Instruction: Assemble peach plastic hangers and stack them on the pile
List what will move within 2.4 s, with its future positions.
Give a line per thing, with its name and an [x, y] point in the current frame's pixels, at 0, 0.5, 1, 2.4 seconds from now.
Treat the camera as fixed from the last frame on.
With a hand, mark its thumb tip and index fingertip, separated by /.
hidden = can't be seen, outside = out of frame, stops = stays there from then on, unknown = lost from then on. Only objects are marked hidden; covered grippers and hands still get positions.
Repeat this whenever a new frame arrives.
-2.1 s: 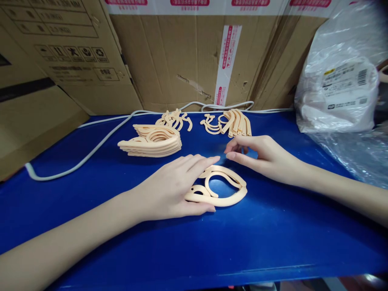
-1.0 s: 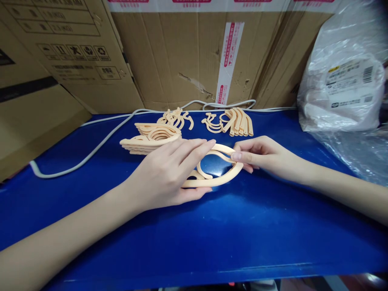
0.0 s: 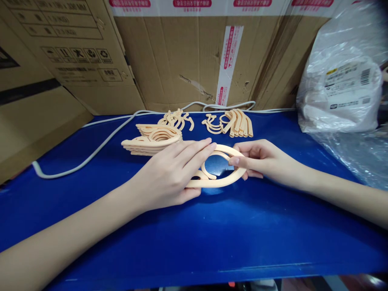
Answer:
folded peach plastic hanger: [210, 167] [210, 166] [155, 123] [159, 131]
left hand: [197, 177]/[215, 151] [210, 187]/[215, 147] [154, 130]/[154, 98] [158, 140]/[164, 113]
right hand: [226, 166]/[239, 170] [229, 157]/[236, 170] [226, 173]/[216, 165] [226, 172]/[218, 164]

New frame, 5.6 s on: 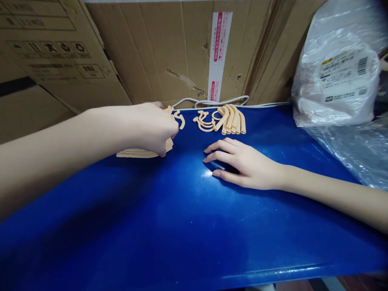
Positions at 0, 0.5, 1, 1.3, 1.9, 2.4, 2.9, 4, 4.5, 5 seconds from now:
right hand: [215, 174]/[206, 164] [215, 174]/[206, 164] [185, 179]/[177, 150] [171, 184]/[166, 148] stops

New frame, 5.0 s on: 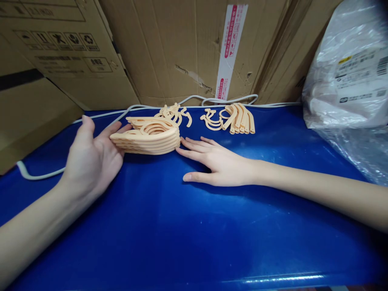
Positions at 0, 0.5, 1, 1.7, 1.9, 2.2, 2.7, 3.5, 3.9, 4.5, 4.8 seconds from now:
left hand: [88, 113]/[126, 120] [89, 113]/[126, 121] [87, 112]/[126, 120] [141, 158]/[111, 109] [143, 154]/[113, 117] [143, 150]/[115, 116] [143, 148]/[119, 115] [113, 119]/[124, 117] [109, 117]/[135, 119] [110, 122]/[89, 82] [166, 147]/[161, 104]

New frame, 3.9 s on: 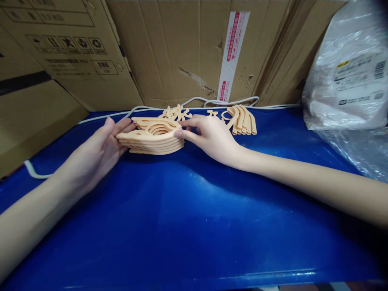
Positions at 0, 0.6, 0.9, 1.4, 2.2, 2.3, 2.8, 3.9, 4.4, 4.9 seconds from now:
pair of peach hanger arms: [250, 119] [250, 119] [250, 119] [250, 119] [253, 120] [253, 120] [255, 120] [255, 119] [259, 120] [275, 156]
left hand: [120, 117]/[142, 119] [126, 122]/[103, 84] [176, 146]/[171, 105] [222, 181]/[216, 151] [221, 181]/[217, 151] unknown
right hand: [176, 132]/[180, 133] [216, 125]/[221, 144] [231, 149]/[222, 147] [233, 169]/[220, 147] [240, 123]/[226, 117] [237, 122]/[225, 120] [247, 112]/[240, 108] [252, 115]/[257, 109] [253, 117]/[257, 108] [267, 150]/[266, 134]

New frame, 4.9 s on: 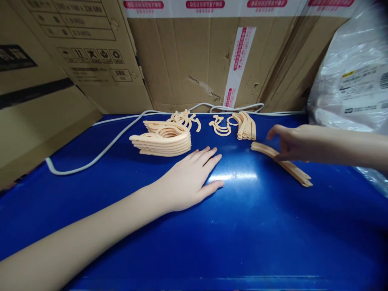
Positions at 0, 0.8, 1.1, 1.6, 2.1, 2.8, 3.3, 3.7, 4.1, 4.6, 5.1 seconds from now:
pair of peach hanger arms: [281, 161] [226, 177] [230, 180] [230, 180] [230, 180] [230, 180] [231, 182] [231, 184] stops
small curved peach hook: [220, 133] [220, 133] [220, 133] [220, 133] [220, 133] [216, 132] [223, 150] [242, 157] stops
left hand: [224, 185]/[221, 157] [216, 179]/[213, 173] [221, 183]/[216, 176] [220, 184]/[203, 181] [220, 180]/[204, 177] [220, 179]/[206, 176] [220, 183]/[207, 181] [220, 185]/[207, 184] [222, 187]/[207, 186] [226, 195]/[209, 183] [194, 105]/[181, 108]
right hand: [273, 155]/[272, 140] [246, 192]/[248, 181] [250, 197]/[256, 184] [251, 199]/[252, 183] [251, 187]/[257, 172] [226, 133]/[226, 135] [233, 158]/[237, 157] [252, 169]/[258, 167] [253, 168]/[254, 169] [255, 169]/[253, 169] [257, 160]/[253, 166]

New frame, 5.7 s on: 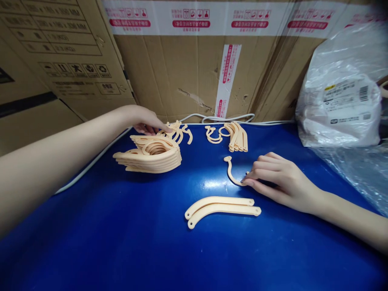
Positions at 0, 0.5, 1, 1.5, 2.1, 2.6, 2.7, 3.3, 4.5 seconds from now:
small curved peach hook: [230, 173] [231, 174] [232, 177] [236, 177] [235, 178] stops
peach hanger centre piece with hook: [170, 129] [178, 113] [197, 78] [213, 173] [216, 182] [213, 180] [213, 180] [214, 180] [216, 183]

